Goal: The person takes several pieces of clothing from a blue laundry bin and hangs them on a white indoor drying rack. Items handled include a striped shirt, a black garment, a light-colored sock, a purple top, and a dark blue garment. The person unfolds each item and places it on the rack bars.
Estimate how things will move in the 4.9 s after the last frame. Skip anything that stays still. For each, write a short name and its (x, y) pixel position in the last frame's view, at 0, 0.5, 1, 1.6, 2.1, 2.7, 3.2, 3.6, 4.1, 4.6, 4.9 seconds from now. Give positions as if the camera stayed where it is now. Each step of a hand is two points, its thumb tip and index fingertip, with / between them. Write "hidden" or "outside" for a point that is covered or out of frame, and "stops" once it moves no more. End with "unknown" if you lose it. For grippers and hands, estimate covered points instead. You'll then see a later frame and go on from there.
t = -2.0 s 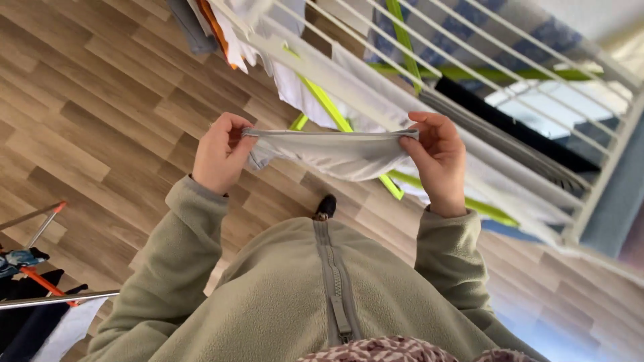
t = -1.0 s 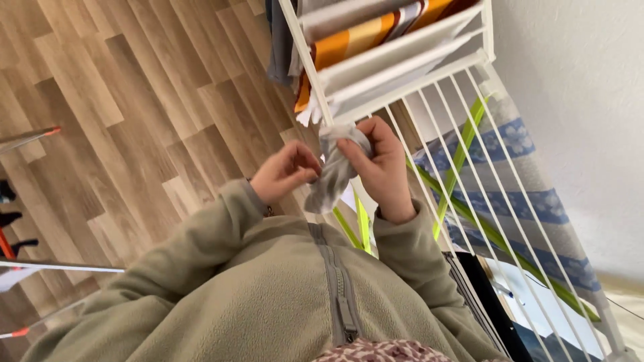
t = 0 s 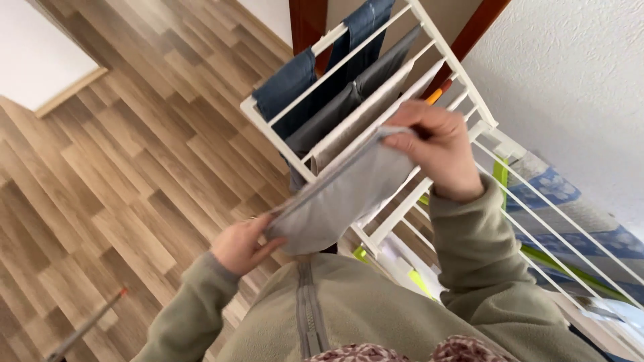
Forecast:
light grey underwear: (337, 193) (368, 24) (346, 59) (342, 69) (337, 58) (336, 77) (334, 83) (336, 79) (340, 75) stops
left hand: (281, 239)/(274, 220) (276, 57)/(255, 63) (297, 90)/(290, 94) (297, 104)/(293, 101) (306, 91)/(295, 84) (303, 106)/(297, 97) (299, 117)/(290, 101) (288, 120)/(287, 111) (287, 110)/(286, 109) (294, 123)/(296, 117) (301, 168)/(303, 164)
right hand: (372, 139)/(378, 129) outside outside (392, 22)/(390, 21) (378, 14)/(375, 10) (370, 27)/(372, 33) (370, 25)/(373, 30) (382, 35)/(386, 37) (394, 20)/(399, 25) (402, 27)/(409, 31) (405, 99)/(406, 105)

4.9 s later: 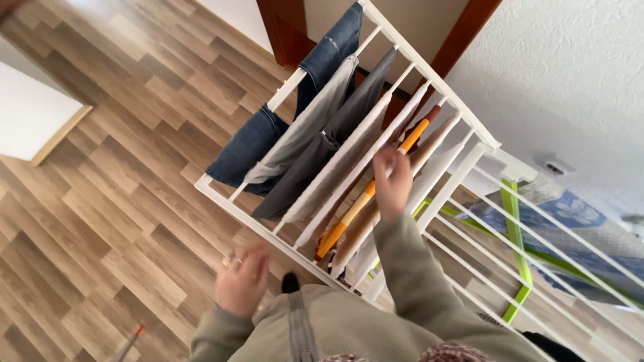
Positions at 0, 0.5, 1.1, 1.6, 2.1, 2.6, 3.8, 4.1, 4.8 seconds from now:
left hand: (265, 254)/(266, 249) (253, 266)/(258, 265) (304, 349)/(311, 354) outside outside outside outside outside outside
right hand: (377, 153)/(380, 156) (338, 247)/(339, 246) outside outside outside outside outside outside outside

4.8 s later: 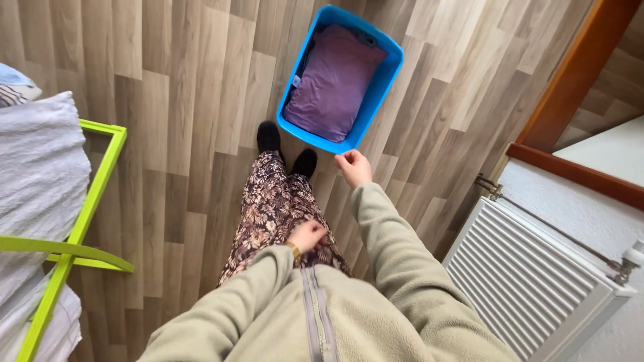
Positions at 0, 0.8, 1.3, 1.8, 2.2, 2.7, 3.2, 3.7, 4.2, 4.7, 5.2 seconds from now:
mauve purple garment: (334, 84) (333, 68) (334, 68) (337, 75) (326, 89) (291, 140) (295, 227) (169, 225) outside outside outside
left hand: (324, 228)/(324, 230) (301, 185)/(304, 191) (295, 179)/(297, 186) (292, 184)/(294, 190) (292, 192)/(295, 195) (272, 169)/(288, 178) (221, 175)/(253, 165) (133, 251)/(114, 200) outside outside outside
right hand: (335, 158)/(339, 161) (303, 82)/(310, 88) (310, 85)/(312, 91) (349, 106)/(348, 103) (337, 113)/(338, 116) (310, 137)/(310, 143) (319, 290)/(291, 258) (315, 303)/(347, 243) outside/(247, 340) outside outside

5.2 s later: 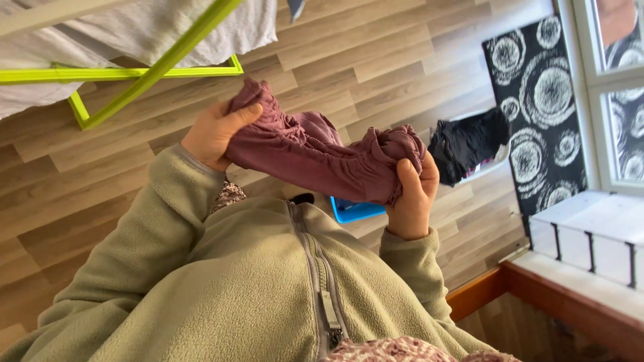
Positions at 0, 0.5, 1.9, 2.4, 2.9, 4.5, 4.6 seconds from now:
mauve purple garment: (320, 159) (191, 95) outside outside outside outside outside
left hand: (267, 108)/(266, 103) (151, 115)/(168, 98) unknown
right hand: (403, 158)/(403, 146) (225, 68)/(235, 32) outside outside unknown

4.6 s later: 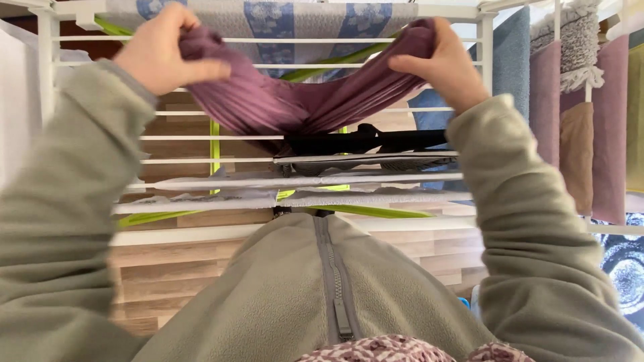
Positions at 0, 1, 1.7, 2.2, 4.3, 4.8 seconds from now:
mauve purple garment: (302, 106) (291, 61) (286, 121) (299, 135) (290, 127) (281, 131)
left hand: (227, 73)/(196, 37) (122, 18)/(109, 12) (210, 112)/(186, 107) (208, 110)/(197, 113) unknown
right hand: (391, 63)/(407, 36) (445, 74)/(445, 64) (377, 106)/(399, 109) (428, 103)/(431, 109) (501, 97)/(494, 99) (487, 95)/(485, 103)

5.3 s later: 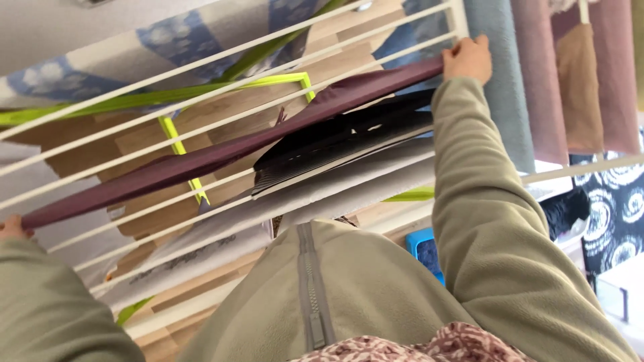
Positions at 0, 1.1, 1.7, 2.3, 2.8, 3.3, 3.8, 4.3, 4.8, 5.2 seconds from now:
mauve purple garment: (241, 147) (231, 148) (247, 146) (231, 158) (235, 151) stops
left hand: (17, 201)/(14, 209) outside (40, 222)/(25, 214) (57, 222)/(8, 222) (57, 221)/(6, 223) (86, 211)/(39, 208) (310, 223)/(304, 192) (344, 250)/(350, 220) (342, 243)/(351, 218) (370, 258)/(366, 232)
right hand: (446, 48)/(454, 53) (384, 78)/(405, 64) (380, 85)/(398, 68) (367, 100)/(387, 78) (374, 98)/(391, 74) (378, 95)/(395, 71) (366, 155)/(382, 135) (397, 212)/(412, 197) (447, 273)/(461, 265) (471, 326)/(482, 320)

